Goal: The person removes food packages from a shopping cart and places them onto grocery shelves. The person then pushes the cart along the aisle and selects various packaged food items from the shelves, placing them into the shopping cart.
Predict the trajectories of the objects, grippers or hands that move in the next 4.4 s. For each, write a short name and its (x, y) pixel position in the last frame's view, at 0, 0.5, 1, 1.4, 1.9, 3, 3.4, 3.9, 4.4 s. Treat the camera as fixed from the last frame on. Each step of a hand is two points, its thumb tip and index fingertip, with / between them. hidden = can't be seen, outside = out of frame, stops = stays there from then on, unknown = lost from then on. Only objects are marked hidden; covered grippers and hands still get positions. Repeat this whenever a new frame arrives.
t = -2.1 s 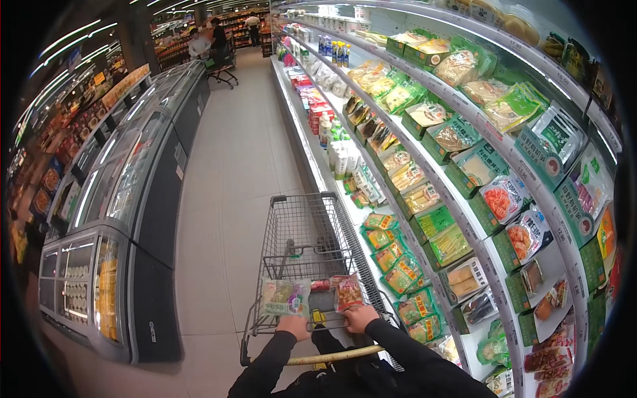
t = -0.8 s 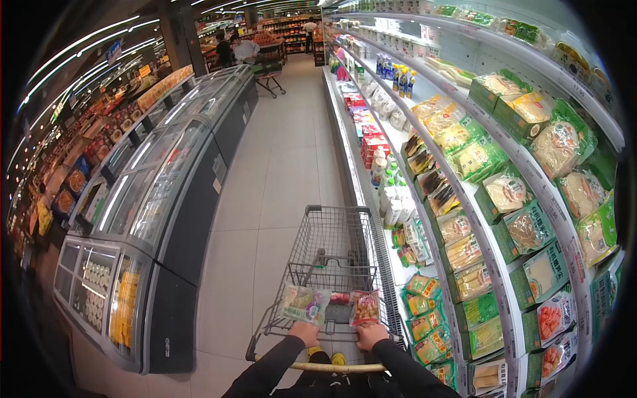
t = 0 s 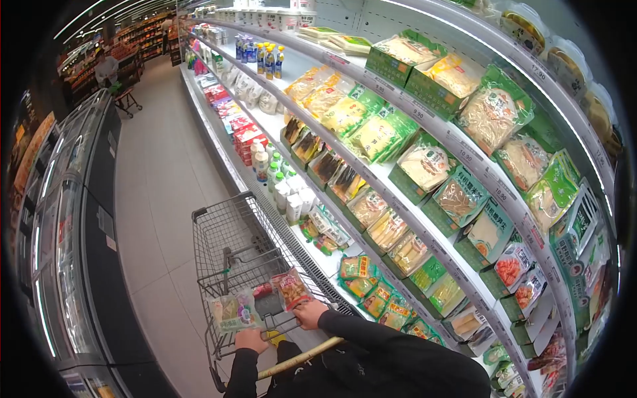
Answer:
wire shopping cart: (249, 281) (242, 269) (238, 260) (235, 255) (229, 243) (208, 206) (204, 194) stops
left hand: (263, 341)/(261, 337) (249, 324)/(248, 321) (241, 312)/(240, 309) (236, 304)/(235, 302) (225, 285)/(224, 283) (255, 192)/(258, 183) (316, 160)/(321, 147) (344, 156)/(354, 136) (341, 162)/(354, 138)
right hand: (301, 321)/(298, 313) (287, 303)/(286, 296) (277, 291)/(278, 286) (272, 285)/(272, 278) (262, 267)/(257, 258) (249, 213)/(252, 204) (316, 165)/(320, 160) (364, 154)/(388, 152) (355, 144)/(371, 145)

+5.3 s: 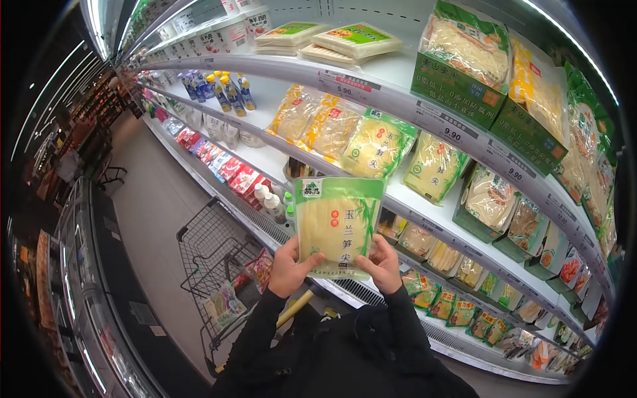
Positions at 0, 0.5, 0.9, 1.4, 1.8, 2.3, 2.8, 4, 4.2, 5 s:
green bamboo shoot package: (336, 227) (263, 247) (247, 250) (290, 230) (261, 237) (216, 263) (230, 282) (240, 277) (244, 277) (235, 272)
left hand: (323, 255)/(318, 234) (258, 270)/(255, 257) (244, 274)/(240, 262) (270, 268)/(275, 256) (249, 266)/(252, 254) (219, 276)/(216, 270) (232, 289)/(233, 287) (260, 297)/(258, 296) (256, 297)/(255, 300) (248, 291)/(247, 295)
right hand: (357, 258)/(360, 235) (293, 268)/(289, 247) (277, 270)/(272, 249) (302, 238)/(268, 252) (278, 245)/(253, 256) (236, 274)/(234, 258) (248, 289)/(247, 274) (233, 231)/(229, 218) (296, 222)/(261, 191) (247, 211)/(233, 202)

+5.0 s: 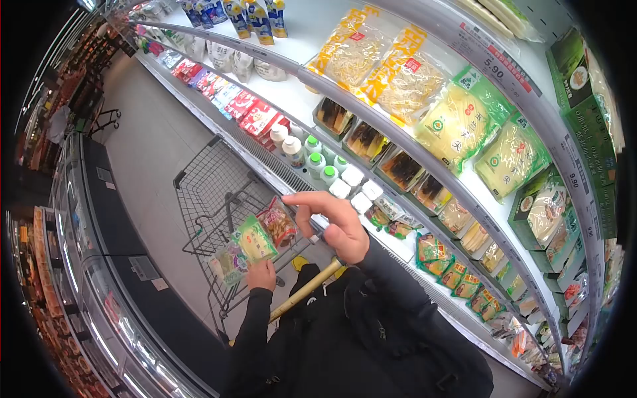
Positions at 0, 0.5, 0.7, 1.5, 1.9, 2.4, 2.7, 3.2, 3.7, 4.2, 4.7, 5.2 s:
wire shopping cart: (234, 229) (229, 223) (227, 220) (218, 211) (212, 203) (201, 194) (201, 187) (193, 181) stops
green bamboo shoot package: (255, 242) (255, 237) (253, 235) (244, 220) (236, 213) (220, 206) (210, 195) stops
yellow and clear food package: (350, 48) (350, 48) (350, 48) (350, 48) (350, 48) (350, 48) (350, 48) (350, 48) (346, 62) (335, 53) (275, 67) (178, 145)
left hand: (269, 262)/(267, 266) (265, 257)/(264, 258) (261, 253)/(261, 256) (244, 238)/(245, 240) (235, 228)/(235, 231) (222, 217)/(221, 219) (224, 181)/(224, 183) (298, 80)/(299, 68) (333, 68)/(324, 40) (311, 52)/(298, 30) (234, 84)/(228, 67) (168, 140)/(163, 138)
right hand: (326, 231)/(287, 199) (301, 240)/(301, 228) (297, 239)/(296, 227) (277, 222)/(279, 219) (264, 208)/(266, 206) (249, 195)/(250, 192) (246, 192)/(247, 189) (342, 87)/(347, 75) (349, 84)/(371, 63) (350, 85)/(374, 63) (271, 98)/(309, 68) (190, 125)/(190, 115)

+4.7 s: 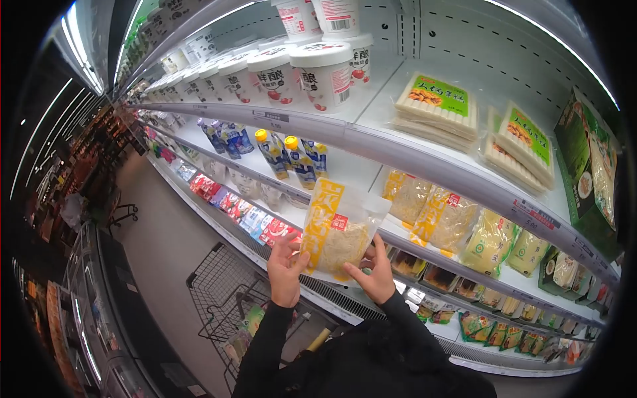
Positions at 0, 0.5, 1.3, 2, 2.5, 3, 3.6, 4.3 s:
green bamboo shoot package: (255, 320) (255, 320) (255, 320) (255, 320) (255, 320) (255, 320) (246, 322) (233, 315)
yellow and clear food package: (341, 231) (259, 311) (208, 314) (235, 311) (249, 300) (247, 300) (252, 302) (249, 295)
left hand: (307, 253)/(293, 233) (240, 303)/(235, 301) (204, 336)/(203, 332) (237, 326)/(231, 325) (256, 317)/(247, 311) (264, 317)/(258, 310) (257, 342)/(249, 331) (246, 353)/(244, 353)
right hand: (346, 264)/(371, 227) (266, 292)/(266, 285) (223, 311)/(222, 306) (254, 319)/(249, 308) (266, 300)/(264, 294) (259, 310)/(251, 300) (265, 321)/(259, 310) (256, 317)/(261, 315)

